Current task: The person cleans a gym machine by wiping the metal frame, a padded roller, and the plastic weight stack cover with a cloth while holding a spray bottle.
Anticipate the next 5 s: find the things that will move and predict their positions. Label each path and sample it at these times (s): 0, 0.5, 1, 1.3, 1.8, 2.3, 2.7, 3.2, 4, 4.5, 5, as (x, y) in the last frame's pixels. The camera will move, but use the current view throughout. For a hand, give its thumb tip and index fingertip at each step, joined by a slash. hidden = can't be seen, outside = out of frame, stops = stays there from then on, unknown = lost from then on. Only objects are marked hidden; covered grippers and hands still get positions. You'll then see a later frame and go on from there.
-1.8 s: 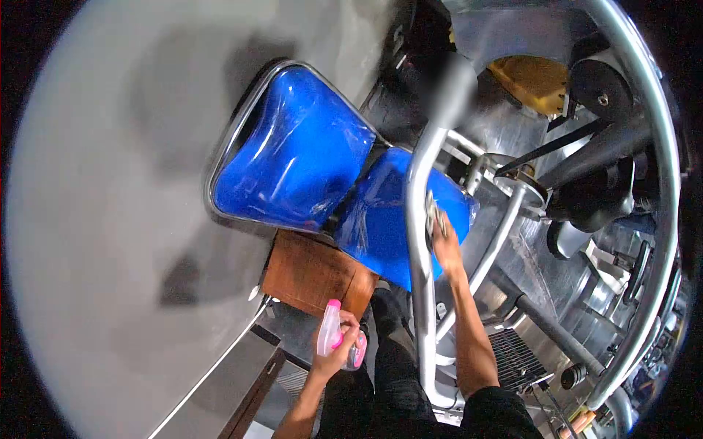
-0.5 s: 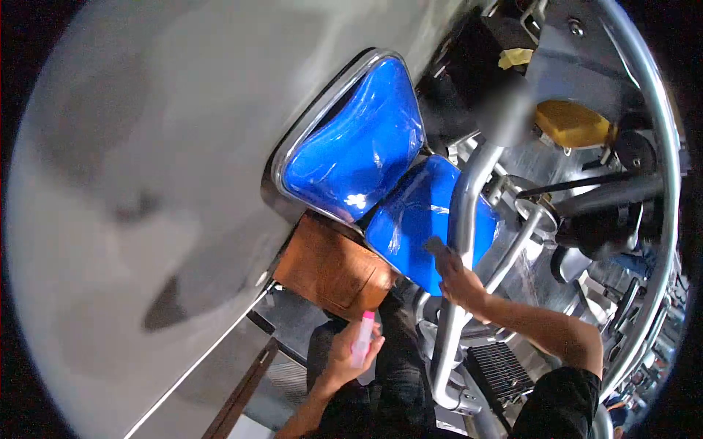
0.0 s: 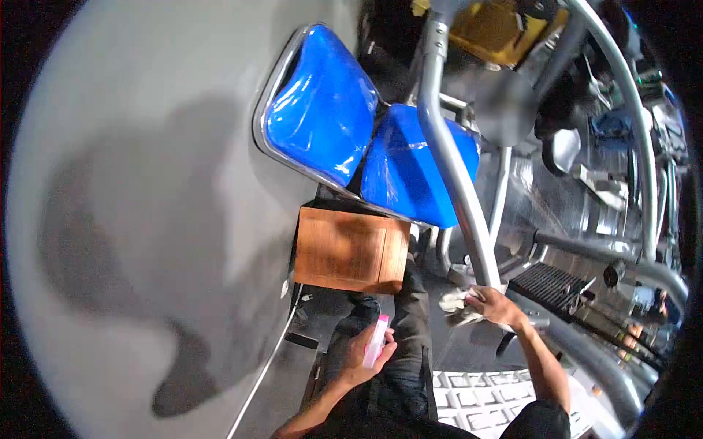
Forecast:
spray bottle with pink nozzle: (376, 344) (389, 362) (424, 374) (446, 366) (445, 361) (436, 344) (412, 330) (458, 270) (466, 265) (462, 261) (455, 245)
gray cleaning cloth: (461, 305) (518, 330) (518, 299) (498, 296) (478, 234) (481, 261) (441, 132) (460, 190) (447, 158) (442, 69) (455, 115)
left hand: (395, 343)/(390, 330) (405, 364)/(406, 355) (438, 374)/(439, 365) (458, 365)/(459, 354) (461, 357)/(457, 347) (453, 341)/(447, 330) (430, 325)/(421, 315) (474, 266)/(467, 256) (482, 258)/(472, 250) (475, 250)/(467, 245) (470, 235)/(462, 227)
right hand: (465, 300)/(466, 292) (528, 334)/(534, 316) (526, 304)/(529, 293) (501, 301)/(511, 286) (483, 233)/(493, 215) (483, 273)/(481, 255) (443, 130)/(450, 114) (463, 201)/(460, 177) (447, 157)/(439, 145) (443, 69)/(435, 70) (462, 105)/(449, 104)

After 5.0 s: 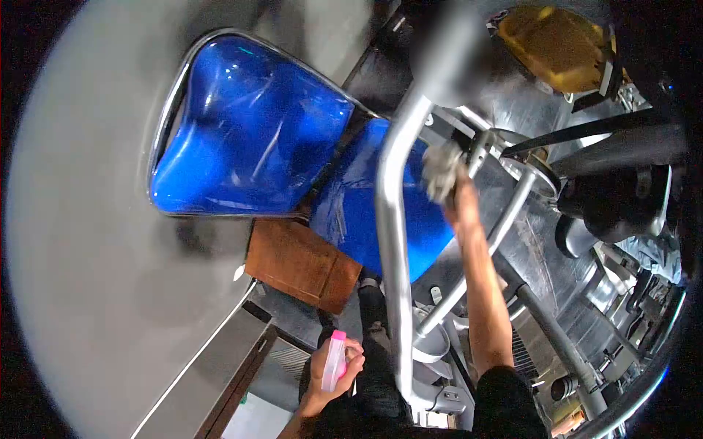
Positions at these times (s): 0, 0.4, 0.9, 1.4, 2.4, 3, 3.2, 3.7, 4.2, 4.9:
spray bottle with pink nozzle: (335, 363) (337, 359) (297, 382) (264, 411) (226, 418) hidden hidden hidden hidden hidden
gray cleaning cloth: (442, 171) (407, 193) (415, 304) (413, 340) (519, 332) hidden hidden hidden hidden hidden
left hand: (362, 355)/(355, 346) (361, 353)/(356, 346) (319, 382)/(313, 369) (282, 417)/(280, 405) (246, 416)/(227, 383) unknown
right hand: (458, 159)/(440, 150) (411, 210)/(412, 185) (417, 305)/(417, 295) (434, 340)/(418, 324) (554, 336)/(539, 293) unknown

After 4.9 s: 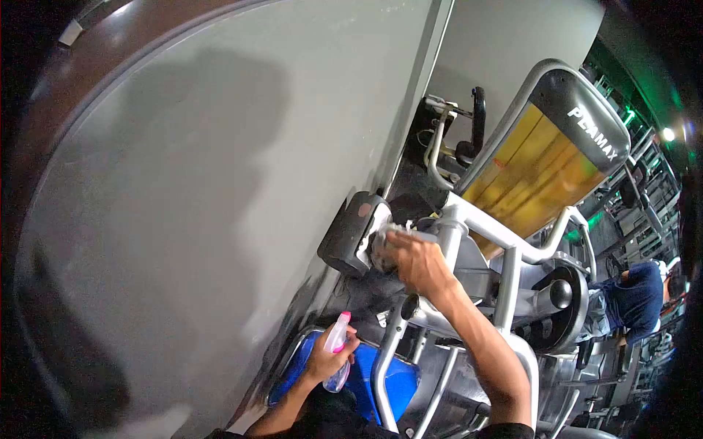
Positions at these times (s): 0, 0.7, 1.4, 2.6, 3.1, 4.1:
spray bottle with pink nozzle: (337, 348) (338, 344) (340, 328) (332, 350) (320, 373) (312, 370)
gray cleaning cloth: (391, 244) (361, 270) (383, 269) (385, 224) (395, 204) (369, 282)
left hand: (358, 340)/(355, 330) (355, 338)/(351, 328) (359, 324)/(355, 314) (353, 345)/(348, 334) (338, 365)/(334, 355) (330, 370)/(331, 359)
right hand: (402, 255)/(386, 246) (384, 266)/(363, 248) (397, 253)/(380, 237) (393, 243)/(380, 228) (408, 227)/(398, 210) (382, 284)/(377, 276)

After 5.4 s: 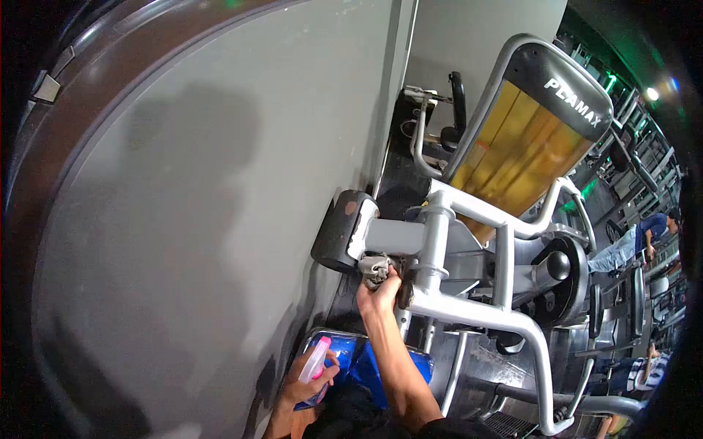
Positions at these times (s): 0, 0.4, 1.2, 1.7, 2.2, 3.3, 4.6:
spray bottle with pink nozzle: (315, 368) (319, 365) (348, 359) (346, 360) (342, 359) (329, 353) (363, 348)
gray cleaning cloth: (376, 270) (400, 243) (438, 220) (441, 253) (392, 226) (371, 207) (426, 292)
left hand: (337, 368)/(333, 353) (340, 363)/(338, 350) (367, 356)/(365, 343) (366, 355)/(364, 341) (363, 356)/(359, 342) (347, 346)/(344, 337) (382, 348)/(383, 335)
right hand: (390, 263)/(385, 252) (419, 261)/(427, 235) (453, 243)/(443, 226) (462, 254)/(453, 252) (402, 228)/(391, 215) (383, 221)/(376, 201) (435, 314)/(427, 290)

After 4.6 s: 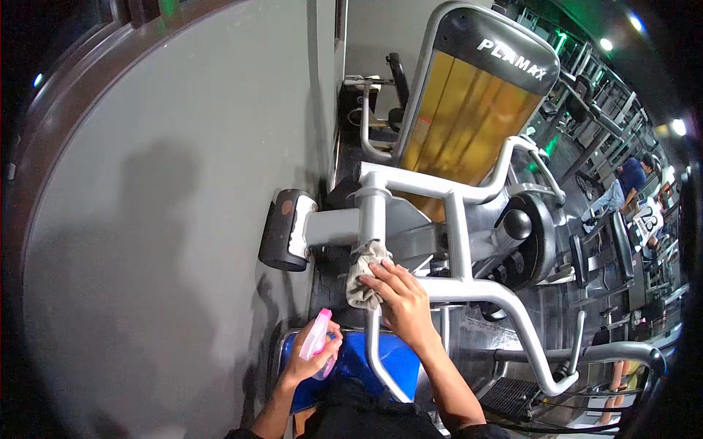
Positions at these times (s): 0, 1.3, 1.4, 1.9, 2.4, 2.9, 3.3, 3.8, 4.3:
spray bottle with pink nozzle: (320, 341) (324, 350) (325, 351) (313, 347) (319, 286) (334, 294) stops
gray cleaning cloth: (367, 277) (402, 302) (398, 281) (403, 279) (460, 253) (425, 202) (362, 234) (358, 228) (369, 208)
left hand: (338, 339)/(336, 326) (345, 347)/(343, 334) (345, 347)/(343, 333) (334, 342)/(330, 327) (349, 279)/(344, 271) (360, 289)/(358, 277) (361, 300)/(359, 285) (359, 295)/(357, 281) (359, 295)/(357, 280)
right hand: (383, 297)/(366, 275) (413, 309)/(407, 285) (407, 297)/(409, 265) (419, 278)/(415, 257) (483, 248)/(463, 237) (412, 217)/(417, 195) (386, 245)/(373, 222) (382, 247)/(367, 226) (376, 234)/(353, 214)

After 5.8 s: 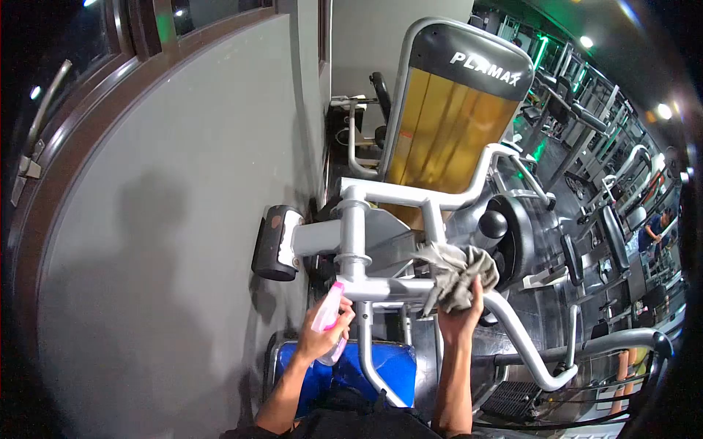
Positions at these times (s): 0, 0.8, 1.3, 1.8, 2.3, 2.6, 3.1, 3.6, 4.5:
spray bottle with pink nozzle: (330, 319) (406, 330) (423, 303) (404, 305) (404, 303) (404, 303) (404, 302) (405, 302) (394, 312)
gray cleaning cloth: (457, 274) (481, 335) (494, 317) (432, 231) (428, 225) (470, 295) (428, 205) (468, 267) (471, 258)
left hand: (350, 313)/(349, 301) (431, 311)/(427, 305) (445, 284)/(437, 283) (424, 292)/(420, 289) (423, 293)/(420, 290) (424, 295)/(420, 291) (424, 296)/(421, 290) (425, 297)/(422, 291) (414, 298)/(408, 289)
right hand: (478, 274)/(464, 262) (511, 334)/(498, 314) (510, 313)/(499, 295) (444, 243)/(446, 218) (438, 245)/(424, 230) (475, 287)/(459, 275) (426, 225)/(419, 198) (476, 267)/(465, 245) (475, 265)/(474, 250)

